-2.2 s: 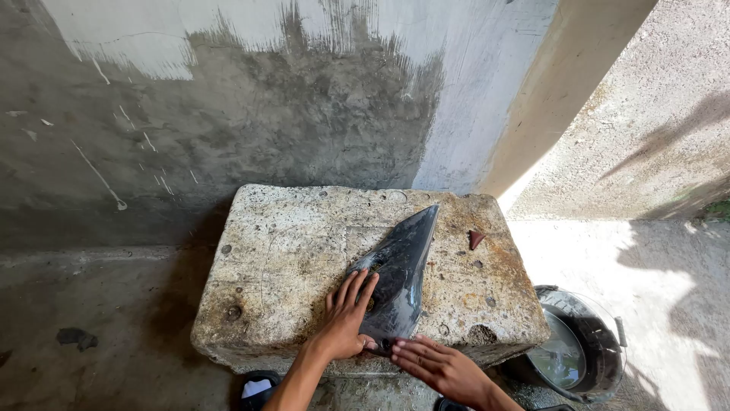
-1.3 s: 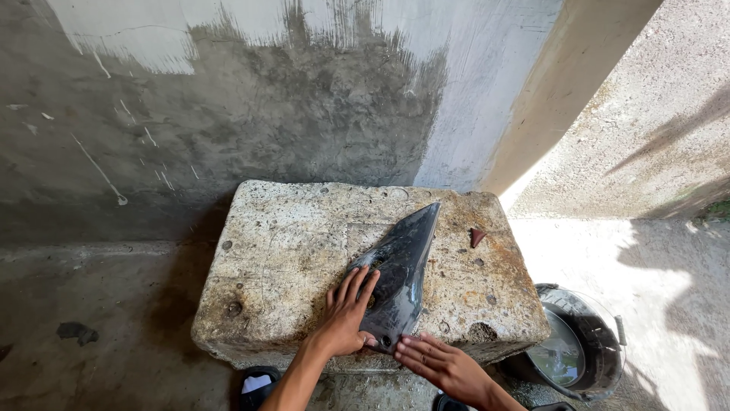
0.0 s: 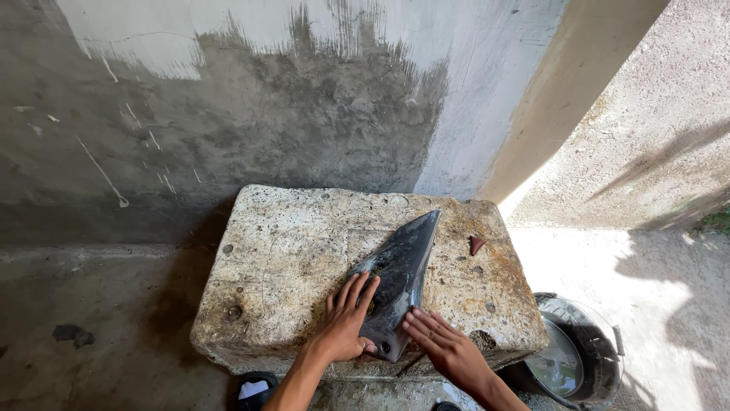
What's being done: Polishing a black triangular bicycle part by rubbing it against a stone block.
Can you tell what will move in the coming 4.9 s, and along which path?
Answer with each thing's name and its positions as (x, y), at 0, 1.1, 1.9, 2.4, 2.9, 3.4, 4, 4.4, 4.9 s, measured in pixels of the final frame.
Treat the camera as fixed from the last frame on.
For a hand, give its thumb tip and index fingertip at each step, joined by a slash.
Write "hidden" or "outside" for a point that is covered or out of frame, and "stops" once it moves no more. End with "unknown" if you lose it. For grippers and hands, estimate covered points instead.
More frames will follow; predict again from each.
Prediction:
right hand: (426, 343)/(405, 323) (413, 363)/(391, 345) (417, 345)/(396, 324) (419, 331)/(396, 311) (413, 318)/(398, 294) (422, 329)/(397, 306) (417, 318)/(406, 294) (406, 339)/(391, 316) (405, 340)/(387, 320)

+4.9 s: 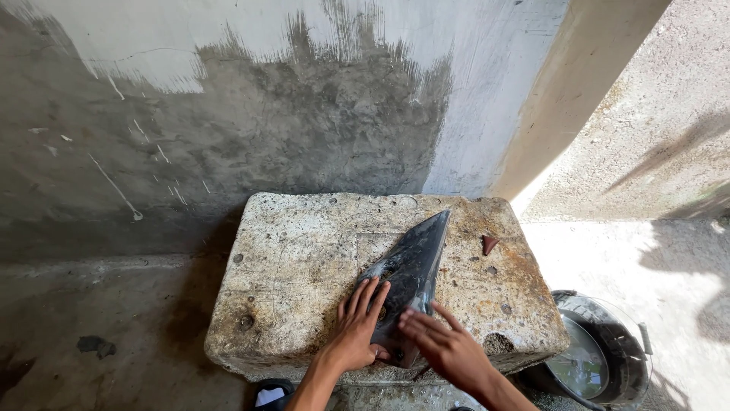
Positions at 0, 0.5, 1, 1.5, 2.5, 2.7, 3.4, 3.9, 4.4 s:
right hand: (418, 346)/(399, 326) (418, 342)/(403, 320) (422, 342)/(403, 321) (420, 344)/(401, 324) (416, 347)/(398, 329) (425, 323)/(414, 298) (414, 352)/(396, 332) (419, 344)/(400, 327) (427, 338)/(408, 318)

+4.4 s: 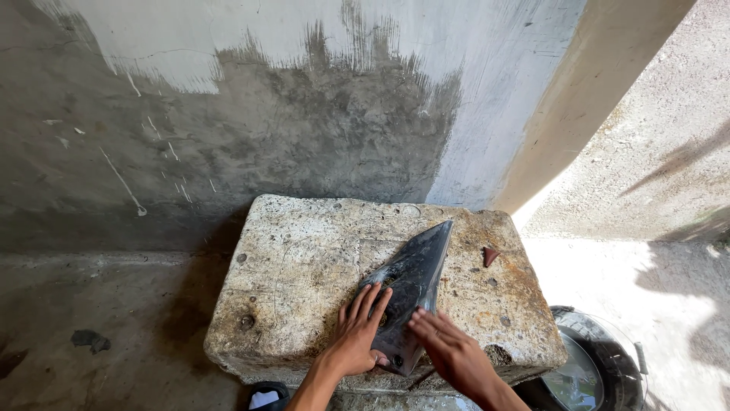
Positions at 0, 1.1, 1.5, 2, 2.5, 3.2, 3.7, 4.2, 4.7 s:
right hand: (427, 346)/(409, 325) (416, 356)/(399, 340) (428, 340)/(411, 316) (428, 340)/(410, 318) (424, 341)/(409, 315) (406, 362)/(390, 334) (410, 357)/(394, 332) (411, 355)/(395, 332) (410, 356)/(392, 339)

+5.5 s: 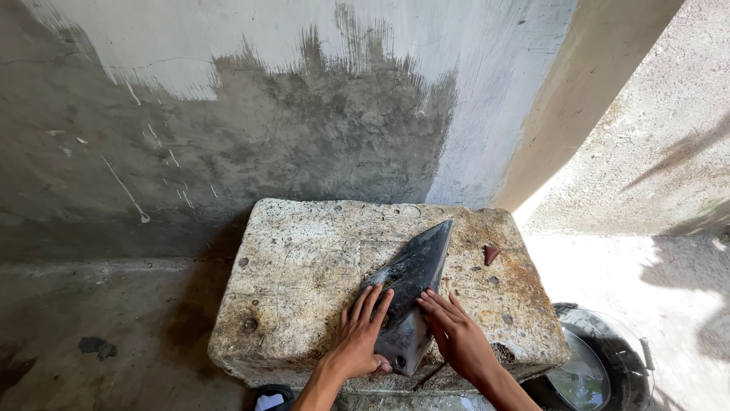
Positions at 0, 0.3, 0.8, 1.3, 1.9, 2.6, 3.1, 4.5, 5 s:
right hand: (427, 323)/(417, 299) (412, 352)/(395, 334) (414, 345)/(398, 330) (412, 351)/(396, 334) (416, 341)/(402, 321) (426, 334)/(412, 307) (427, 328)/(416, 302) (416, 328)/(409, 305) (415, 329)/(408, 307)

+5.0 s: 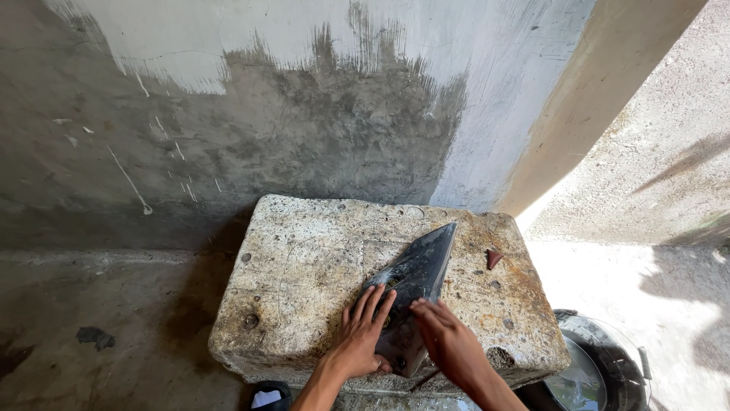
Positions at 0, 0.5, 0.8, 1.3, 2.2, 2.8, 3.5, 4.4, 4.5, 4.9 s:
right hand: (417, 330)/(411, 308) (415, 331)/(408, 308) (402, 350)/(393, 327) (403, 349)/(395, 326) (414, 340)/(403, 316) (409, 353)/(397, 332) (417, 343)/(406, 319) (416, 353)/(399, 337) (429, 347)/(407, 325) (415, 358)/(397, 339)

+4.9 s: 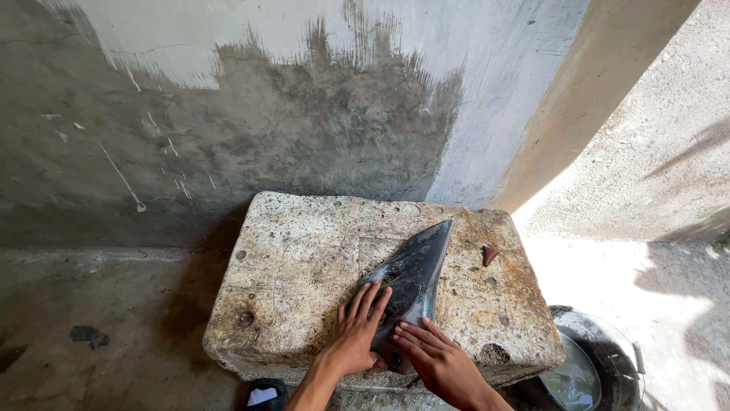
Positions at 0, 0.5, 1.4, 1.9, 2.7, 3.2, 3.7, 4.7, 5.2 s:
right hand: (410, 355)/(392, 336) (405, 358)/(391, 334) (409, 356)/(394, 333) (411, 351)/(397, 329) (422, 333)/(414, 308) (420, 338)/(412, 314) (420, 342)/(412, 317) (427, 342)/(411, 318) (426, 342)/(413, 319)

